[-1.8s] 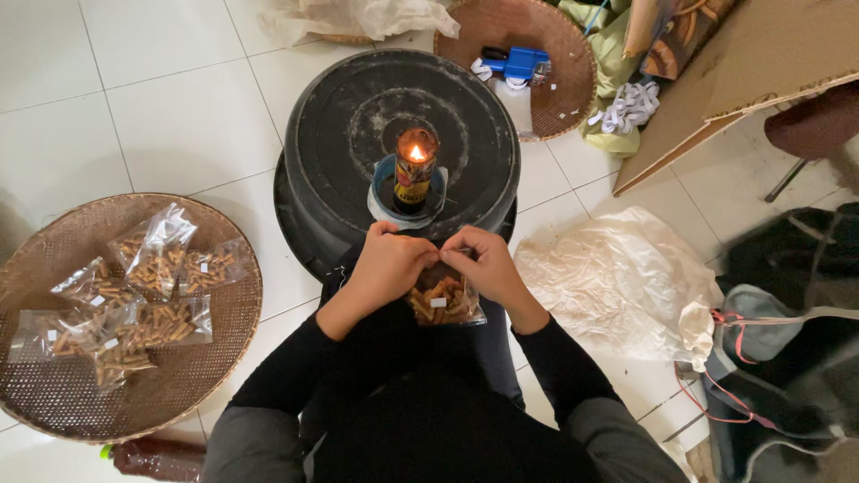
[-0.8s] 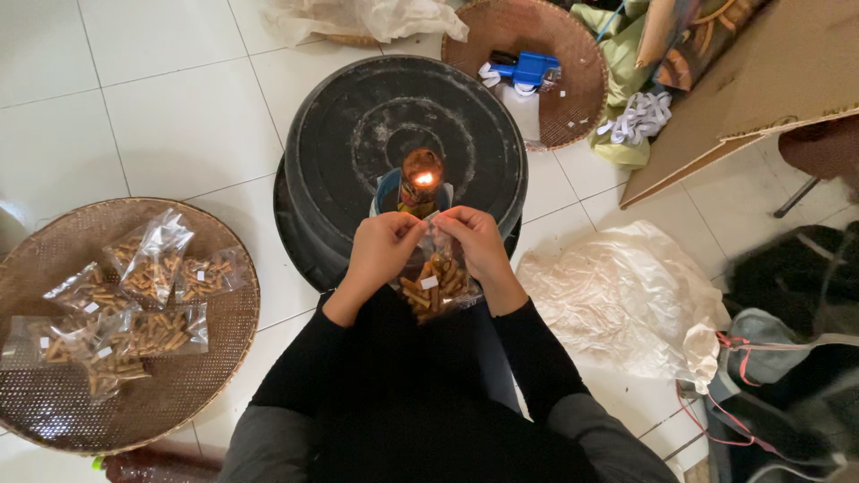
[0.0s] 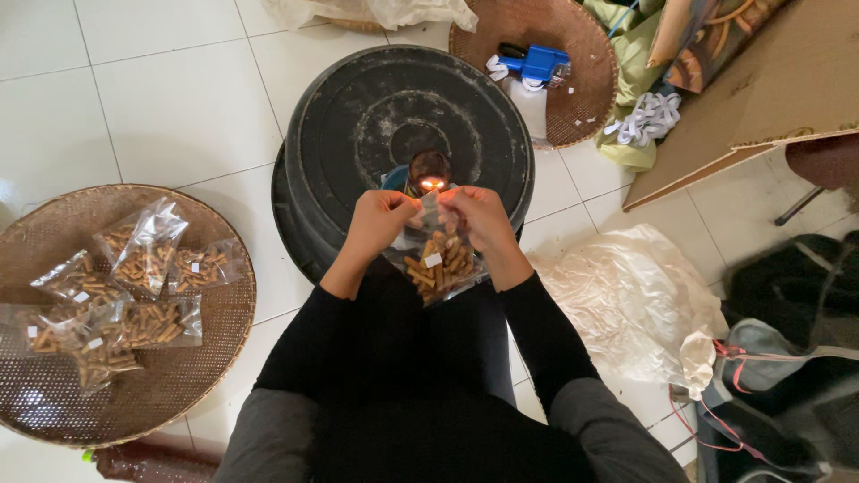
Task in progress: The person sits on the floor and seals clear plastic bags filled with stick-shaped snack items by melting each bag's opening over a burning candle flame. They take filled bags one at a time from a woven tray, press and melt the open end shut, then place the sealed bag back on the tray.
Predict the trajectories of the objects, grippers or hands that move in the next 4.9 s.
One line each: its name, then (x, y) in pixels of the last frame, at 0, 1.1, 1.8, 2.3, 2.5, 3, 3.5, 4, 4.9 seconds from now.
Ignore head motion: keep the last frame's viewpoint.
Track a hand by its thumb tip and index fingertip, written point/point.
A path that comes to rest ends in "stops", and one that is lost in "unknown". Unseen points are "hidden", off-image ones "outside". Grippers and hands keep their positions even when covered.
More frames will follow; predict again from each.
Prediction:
clear plastic bag of snack sticks: (440, 258) (445, 256) (446, 253) (450, 251) (450, 248) (452, 245) (453, 242) stops
left hand: (417, 203)/(420, 212) (418, 203)/(420, 213) (414, 204)/(415, 203) (416, 200)/(413, 202) (416, 201)/(415, 203) (415, 200)/(413, 203) (416, 199)/(414, 199) (415, 199)/(412, 202) (409, 195)/(404, 195)
right hand: (446, 194)/(443, 201) (455, 193)/(450, 198) (458, 190)/(458, 201) (461, 187)/(461, 197) (465, 184)/(465, 192) (469, 182)/(470, 191) (473, 183)/(472, 188) (479, 184)/(476, 187) (485, 181)/(482, 186)

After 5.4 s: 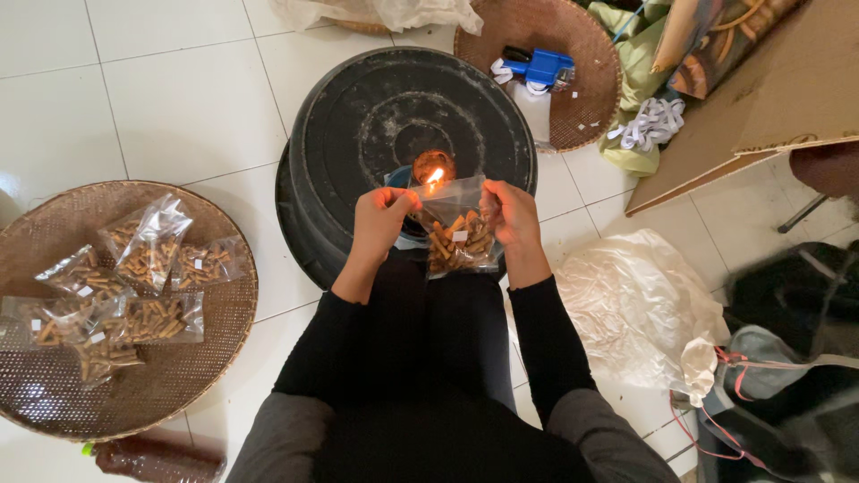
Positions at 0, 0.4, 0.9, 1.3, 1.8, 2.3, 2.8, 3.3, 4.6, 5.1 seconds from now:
clear plastic bag of snack sticks: (458, 235) (460, 230) (467, 227) (471, 222) (473, 220) (471, 218) (472, 218) (462, 220) (427, 228) (429, 227)
left hand: (412, 196)/(417, 201) (415, 193)/(420, 197) (422, 189)/(427, 193) (428, 186)/(432, 192) (428, 186)/(434, 193) (424, 188)/(431, 194) (421, 193)/(425, 201) (407, 202)/(411, 209) (374, 218)/(377, 224) (374, 211)/(378, 218)
right hand: (492, 182)/(488, 190) (496, 181)/(492, 187) (503, 177)/(500, 183) (508, 175)/(506, 183) (510, 175)/(508, 179) (507, 171)/(504, 176) (504, 170)/(499, 175) (488, 172)/(487, 178) (452, 182)/(451, 188) (455, 178)/(452, 184)

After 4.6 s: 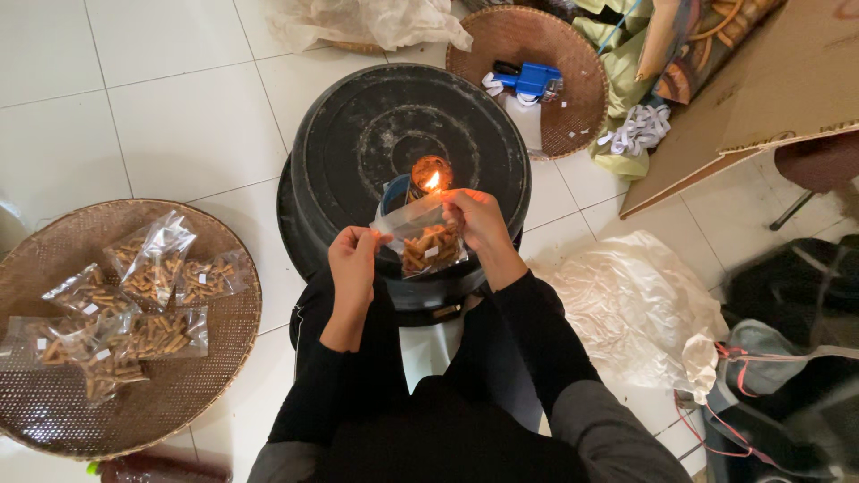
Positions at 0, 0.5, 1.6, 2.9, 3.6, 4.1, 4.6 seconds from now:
clear plastic bag of snack sticks: (425, 239) (428, 237) (448, 229) (469, 225) (486, 296) (430, 370) (432, 375)
left hand: (373, 231)/(376, 236) (373, 224)/(377, 231) (398, 209)/(404, 216) (427, 202)/(430, 216) (430, 267)/(430, 266) (400, 297)/(395, 286) (420, 304)/(418, 285)
right hand: (449, 193)/(448, 199) (451, 189)/(449, 195) (478, 184)/(476, 190) (502, 183)/(499, 186) (535, 252)/(530, 253) (476, 295)/(461, 291) (475, 299)/(450, 297)

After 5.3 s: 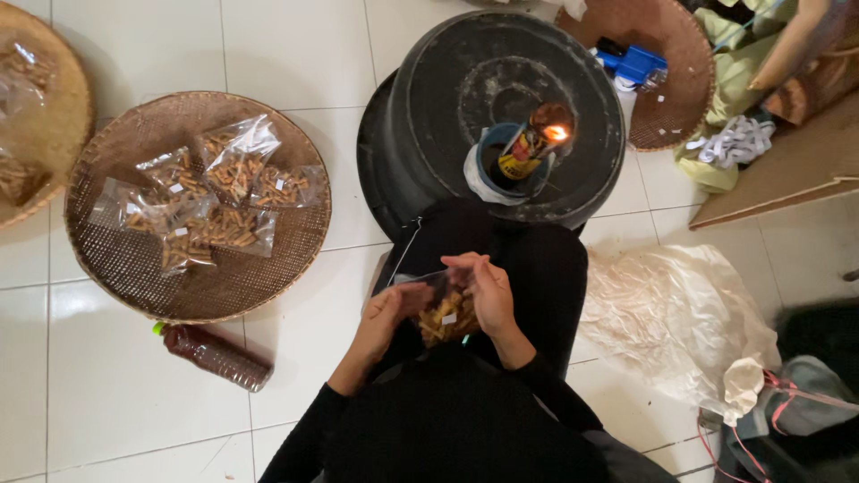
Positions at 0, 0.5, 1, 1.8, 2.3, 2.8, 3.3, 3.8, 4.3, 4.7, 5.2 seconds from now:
clear plastic bag of snack sticks: (444, 310) (397, 308) (248, 254) (248, 254) (248, 254) (248, 254) (248, 254) (248, 254) (248, 254) (248, 254) hidden
clear plastic bag of snack sticks: (287, 186) (287, 186) (287, 186) (364, 219) (501, 268) (489, 258) (482, 276) (472, 266) (485, 272) (484, 274) (478, 273)
left hand: (398, 288)/(422, 284) (355, 298)/(374, 283) (314, 246)/(300, 205) (330, 224)/(344, 228) (442, 244)/(429, 206) (436, 219)/(460, 195) (468, 241)/(455, 234) (448, 216)/(454, 217) (450, 223)/(458, 209) (456, 223)/(451, 215) (474, 226)/(474, 219)
right hand: (482, 256)/(447, 261) (428, 236)/(406, 237) (515, 265)/(489, 266) (447, 272)/(476, 220) (509, 252)/(489, 225) (510, 246)/(485, 203) (499, 226)/(446, 233) (506, 226)/(500, 221) (500, 242)/(504, 220) (499, 236)/(501, 230) (496, 230)/(493, 234)

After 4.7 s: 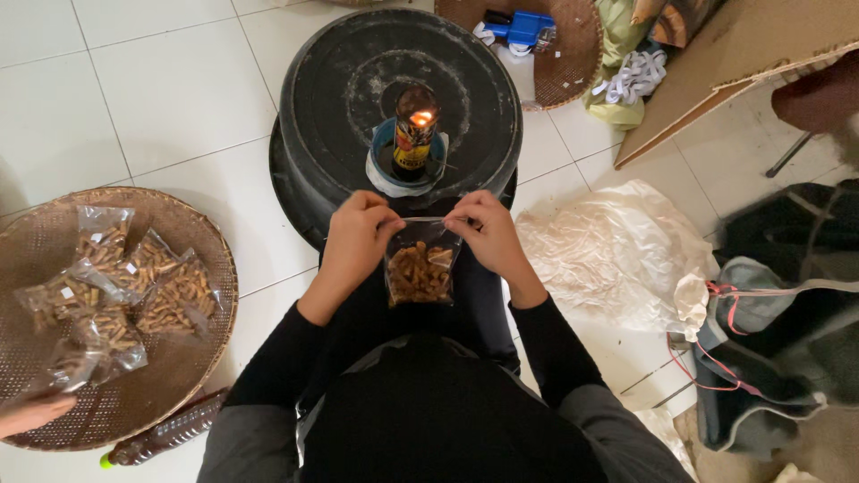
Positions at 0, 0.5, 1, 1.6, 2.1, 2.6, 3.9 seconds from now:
clear plastic bag of snack sticks: (420, 267) (422, 268) (420, 273) (422, 276) (421, 276) (426, 272) (414, 247)
left hand: (400, 223)/(394, 216) (422, 222)/(421, 214) (416, 222)/(412, 217) (418, 225)/(416, 221) (401, 230)/(399, 228) (412, 235)/(409, 221) (405, 188)/(405, 197)
right hand: (448, 224)/(449, 218) (446, 219)/(445, 224) (429, 221)/(427, 222) (429, 224)/(429, 223) (429, 226)/(426, 229) (432, 229)/(431, 232) (439, 194)/(433, 194)

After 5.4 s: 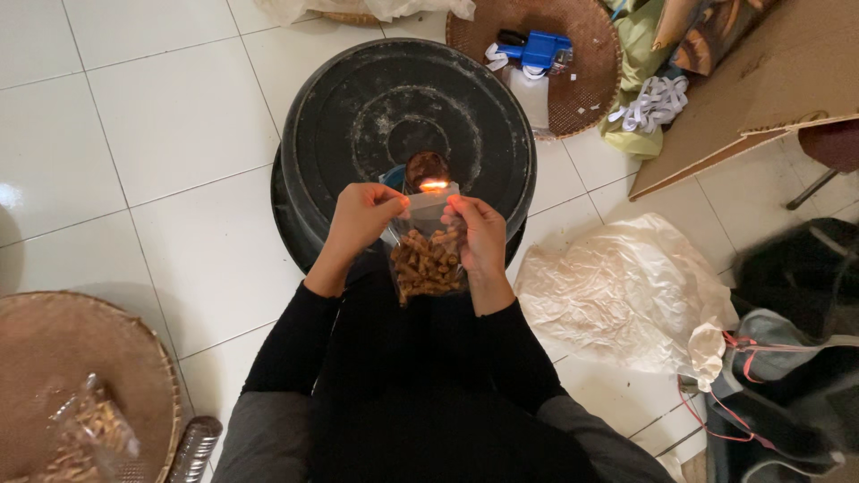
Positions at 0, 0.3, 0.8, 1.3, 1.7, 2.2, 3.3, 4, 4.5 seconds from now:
clear plastic bag of snack sticks: (427, 252) (433, 248) (441, 246) (451, 245) (456, 243) (465, 244) (466, 242) (451, 242) (440, 241)
left hand: (402, 200)/(404, 204) (404, 199)/(405, 200) (410, 198)/(398, 180) (421, 200)/(399, 184) (421, 198)/(401, 184) (429, 197)/(401, 194) (428, 197)/(398, 200) (409, 202)/(381, 206) (392, 209)/(364, 213)
right hand: (460, 199)/(455, 198) (467, 197)/(461, 196) (473, 194)/(469, 193) (488, 194)/(484, 194) (493, 195)/(490, 194) (504, 196)/(500, 196) (503, 192)/(500, 193) (487, 188)/(483, 186) (470, 188)/(466, 191)

